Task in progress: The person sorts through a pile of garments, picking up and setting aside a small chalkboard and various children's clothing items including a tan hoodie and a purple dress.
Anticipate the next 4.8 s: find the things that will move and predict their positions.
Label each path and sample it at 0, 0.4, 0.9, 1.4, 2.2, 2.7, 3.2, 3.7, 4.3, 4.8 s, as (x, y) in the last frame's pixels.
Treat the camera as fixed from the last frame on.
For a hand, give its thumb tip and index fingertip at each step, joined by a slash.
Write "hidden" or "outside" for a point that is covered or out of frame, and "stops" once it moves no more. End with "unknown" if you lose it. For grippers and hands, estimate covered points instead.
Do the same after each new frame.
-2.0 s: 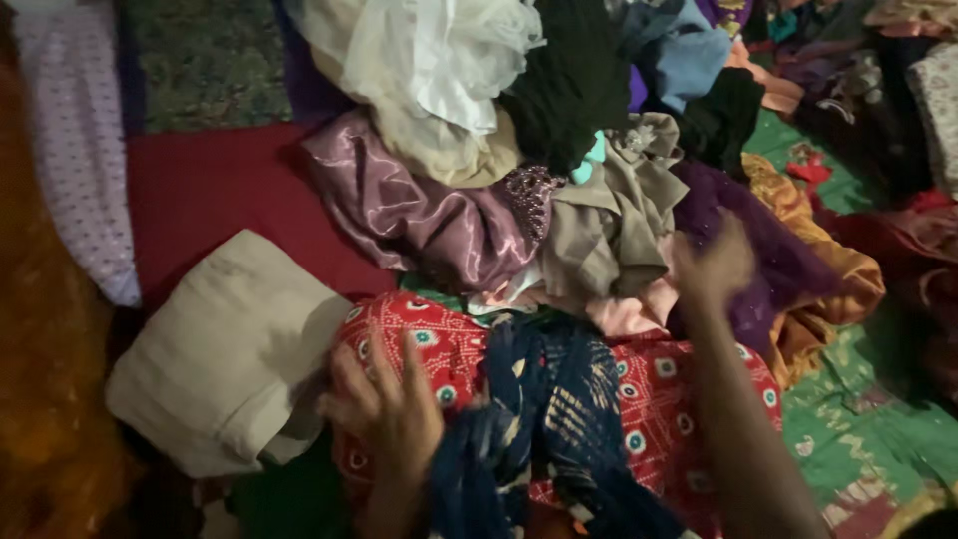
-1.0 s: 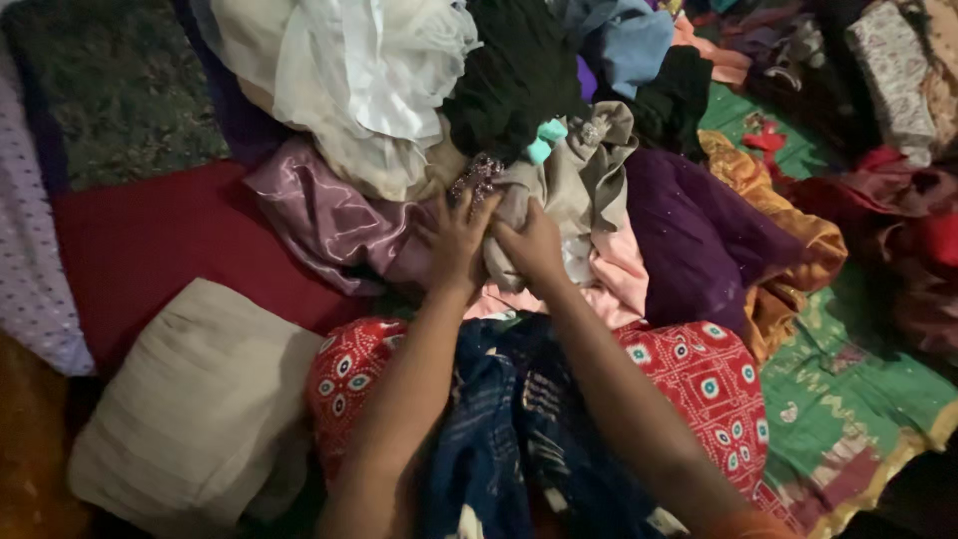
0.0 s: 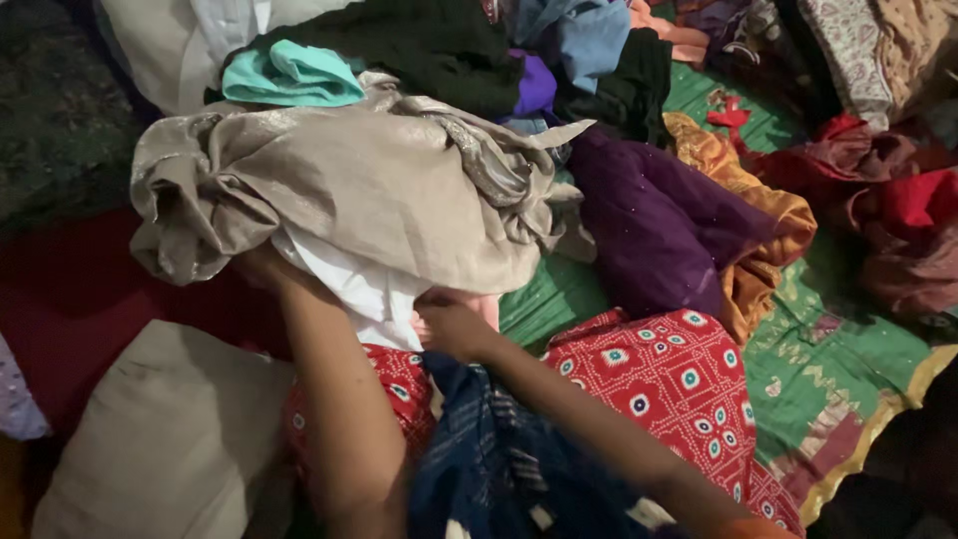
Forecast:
tan hoodie: (332, 201) (332, 201) (332, 201) (332, 201) (332, 201) (332, 201) (332, 201) (332, 201) (546, 232) (697, 221)
dark purple tulle dress: (659, 222) (655, 201) (778, 184) (865, 217) (866, 329) stops
orange-gold garment: (760, 225) (760, 225) (760, 225) (760, 225) (741, 197) (767, 184) (691, 188) (691, 188) (691, 188) hidden
mauve satin dress: hidden hidden hidden hidden hidden hidden (356, 282) (217, 312) (217, 312) (423, 265)
shiny taupe garment: (367, 187) (379, 187) (368, 193) (364, 185) (361, 190) (356, 182) (567, 238) (630, 97) stops
mint green garment: (292, 78) (304, 81) (307, 85) (315, 74) (323, 84) (318, 74) (481, 182) (481, 182) (554, 116) (790, 168)
black garment: (412, 45) (412, 45) (412, 45) (412, 45) (412, 45) (412, 45) (412, 45) (427, 83) (626, 93) (827, 308)
white tulle dress: (202, 37) (202, 37) (202, 37) (202, 37) (202, 37) (202, 37) (202, 37) (202, 37) (283, 119) (245, 129)
plain white garment: (359, 292) (373, 291) (362, 297) (365, 282) (362, 296) (360, 285) (426, 341) stops
left hand: (283, 213)/(265, 207) (283, 213)/(261, 206) (283, 218)/(257, 210) (282, 210)/(250, 201) (282, 204)/(242, 192) (292, 200)/(246, 183) (528, 304)/(531, 250) (243, 223)/(231, 222) (284, 203)/(211, 225) (394, 220)/(365, 204)
right hand: (423, 336)/(416, 312) (592, 273)/(629, 210) (804, 213)/(839, 211) (766, 233)/(839, 220) (823, 201)/(822, 197) (802, 231)/(809, 215) (647, 172)/(654, 145) (422, 198)/(443, 139) (711, 230)/(727, 202) (799, 306)/(842, 299)

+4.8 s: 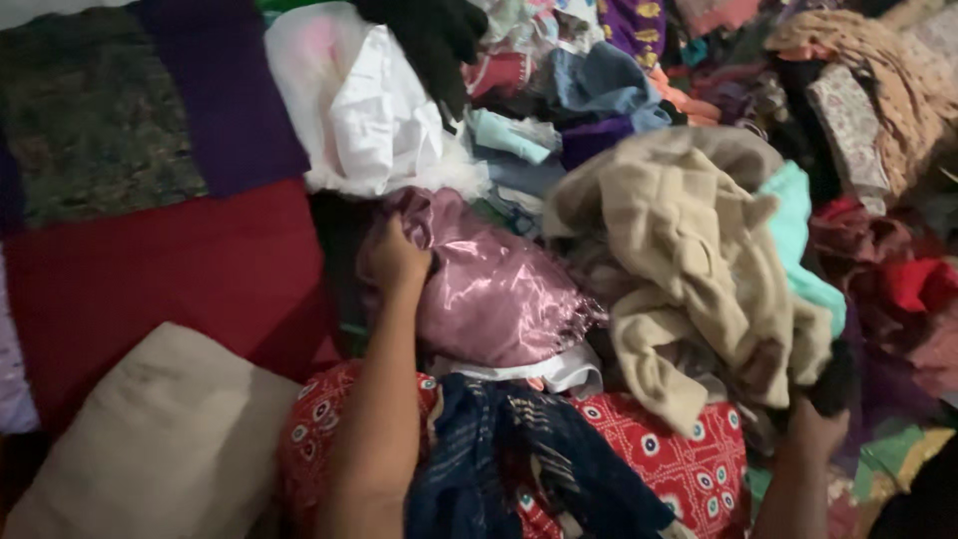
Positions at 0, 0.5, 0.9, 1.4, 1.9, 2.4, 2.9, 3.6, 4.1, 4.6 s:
green-framed chalkboard: (341, 240) (341, 240) (341, 240) (344, 265) (434, 288) (731, 220) (777, 367) (689, 388) (707, 400) (716, 409)
tan hoodie: (704, 277) (664, 251) (858, 306) stops
mauve satin dress: (494, 284) (532, 303) (542, 270) (526, 275) (533, 343) (517, 334) (723, 432) stops
mint green garment: (801, 240) (853, 284) stops
black garment: (831, 374) hidden hidden hidden hidden hidden hidden hidden (898, 439) (898, 439)
left hand: (424, 237)/(398, 217) (598, 373)/(603, 349) (585, 364)/(594, 340) (589, 369)/(588, 351) (489, 272)/(483, 245) (442, 251)/(423, 244) (466, 245)/(418, 210) (530, 303)/(518, 300) (537, 288)/(535, 280) (543, 291)/(546, 282)
right hand: (798, 370)/(838, 368) (672, 210)/(715, 179) (417, 309)/(389, 280) (417, 333)/(394, 307) (544, 241)/(536, 229) (791, 344)/(797, 330) (816, 462)/(814, 455) (723, 406)/(718, 401) (737, 415)/(754, 397) (747, 419)/(727, 413)

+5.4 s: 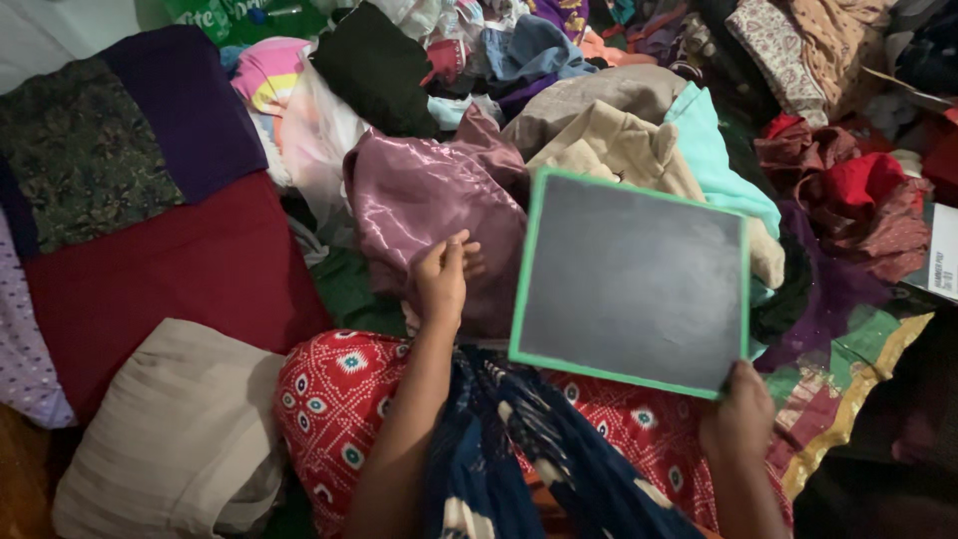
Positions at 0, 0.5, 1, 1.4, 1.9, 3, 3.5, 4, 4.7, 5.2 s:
green-framed chalkboard: (632, 284) (807, 363) (886, 420) hidden hidden hidden hidden hidden hidden hidden
tan hoodie: (621, 150) (621, 150) (621, 150) (621, 150) (621, 150) (587, 153) (531, 208) (549, 203) (590, 193) (641, 204)
mauve satin dress: (434, 210) (434, 210) (434, 210) (434, 210) (434, 210) (430, 189) (382, 222) (426, 183) stops
mint green garment: (716, 157) (716, 157) (716, 157) (716, 157) (716, 157) (694, 126) (661, 152) stops
plain white garment: hidden (504, 332) (504, 332) (504, 332) (504, 332) (504, 332) (504, 332) (505, 309) (524, 287) (457, 291)
left hand: (455, 239)/(467, 232) (448, 243)/(464, 238) (449, 245)/(464, 242) (446, 248)/(462, 244) (465, 244)/(465, 235) (388, 222)/(340, 216) (374, 237)/(322, 250) (516, 305)/(489, 254) (506, 284)/(491, 240) (528, 260)/(514, 223)
right hand: (746, 366)/(728, 359) (762, 403)/(742, 394) (848, 430)/(824, 407) (744, 342)/(671, 313) (515, 306)/(546, 237) (585, 227)/(601, 202) (543, 285)/(550, 244) (519, 304)/(535, 260) (611, 241)/(617, 246) (621, 265)/(638, 233)

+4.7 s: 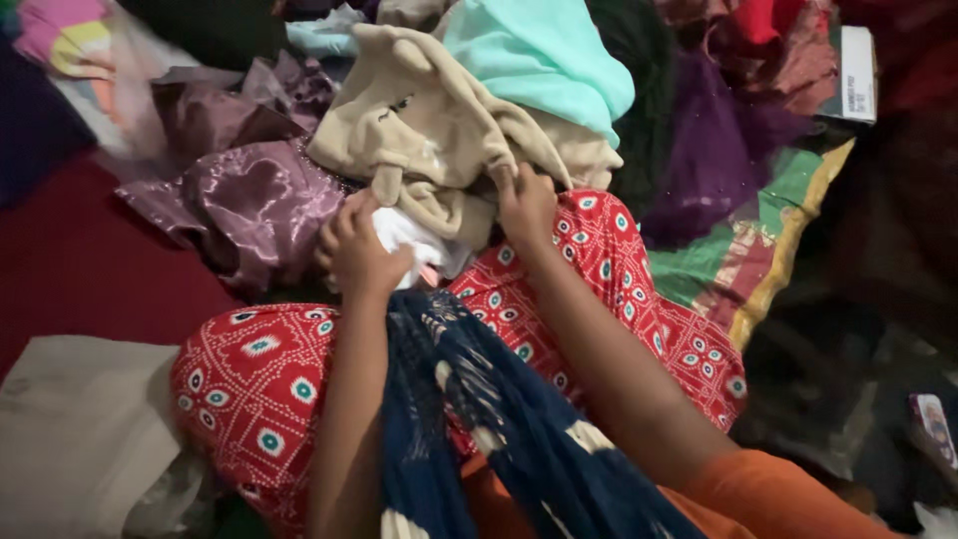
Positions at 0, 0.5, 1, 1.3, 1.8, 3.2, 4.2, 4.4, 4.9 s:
tan hoodie: (427, 127) (426, 146) (460, 193) (378, 231) (351, 233) (369, 219) (264, 193) (316, 199) outside
plain white garment: (416, 244) (333, 282) stops
left hand: (399, 243)/(368, 197) (411, 213)/(379, 175) outside outside (307, 295)/(249, 264) (372, 299)/(354, 280) (223, 131)/(196, 104) (194, 192)/(166, 156) outside
right hand: (501, 171)/(511, 174) (492, 206)/(501, 164) unknown

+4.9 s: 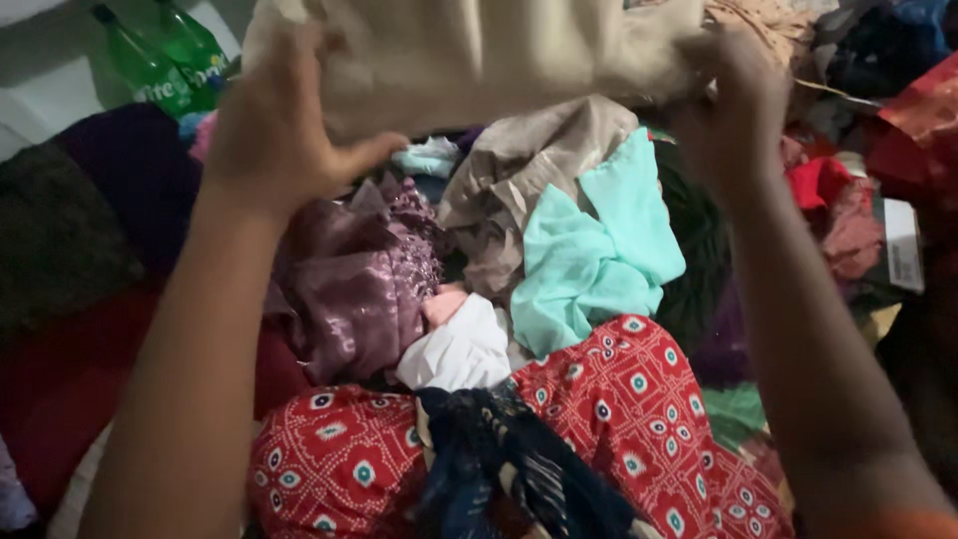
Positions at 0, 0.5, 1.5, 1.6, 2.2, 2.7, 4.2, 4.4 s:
tan hoodie: (479, 60) (488, 324) (504, 294) (498, 297) (495, 298) (512, 300) (497, 334) (499, 333)
left hand: (369, 122)/(333, 56) (403, 385)/(406, 373) (534, 345)/(522, 288) (538, 339)/(526, 288) (547, 371)/(532, 311) (504, 320)/(471, 285) (575, 491)/(582, 442) (585, 516)/(586, 481)
right hand: (685, 97)/(683, 69) (623, 376)/(607, 364) (619, 339)/(635, 313) (609, 331)/(639, 309) (623, 316)/(636, 312) (646, 313)/(679, 294) (624, 317)/(637, 316) (635, 306)/(652, 297)

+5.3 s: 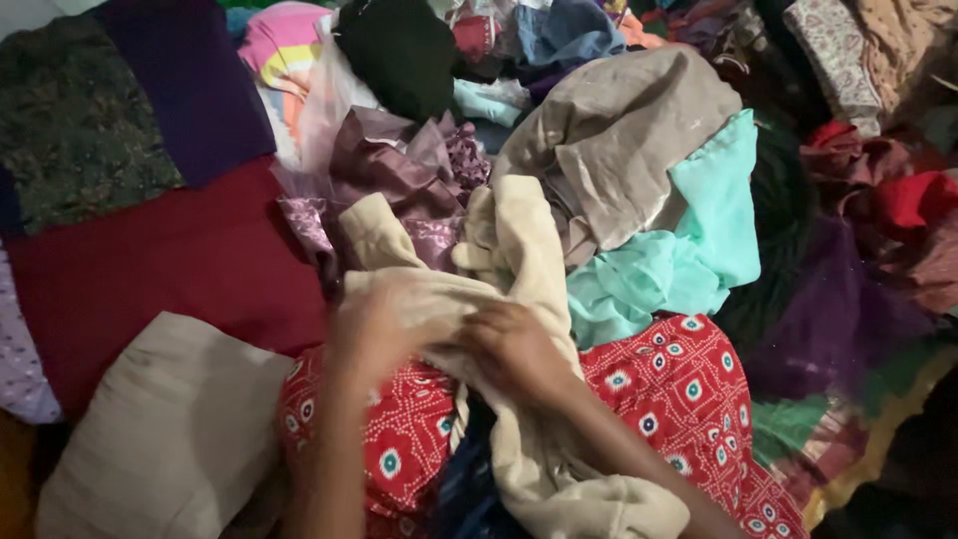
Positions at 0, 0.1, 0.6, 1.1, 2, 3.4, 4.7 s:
tan hoodie: (486, 307) (491, 316) (508, 323) (508, 326) (513, 328) (500, 292) (490, 276)
left hand: (446, 340)/(418, 299) (381, 302)/(340, 265) (374, 270)/(367, 259) (392, 218)/(382, 216) (405, 251)/(354, 207) (401, 245)/(355, 206) (398, 246)/(349, 204)
right hand: (471, 355)/(456, 324) (497, 361)/(498, 318) (554, 378)/(587, 346) (550, 423)/(542, 396) (643, 502)/(613, 417) (565, 251)/(540, 239) (534, 231)/(565, 184)

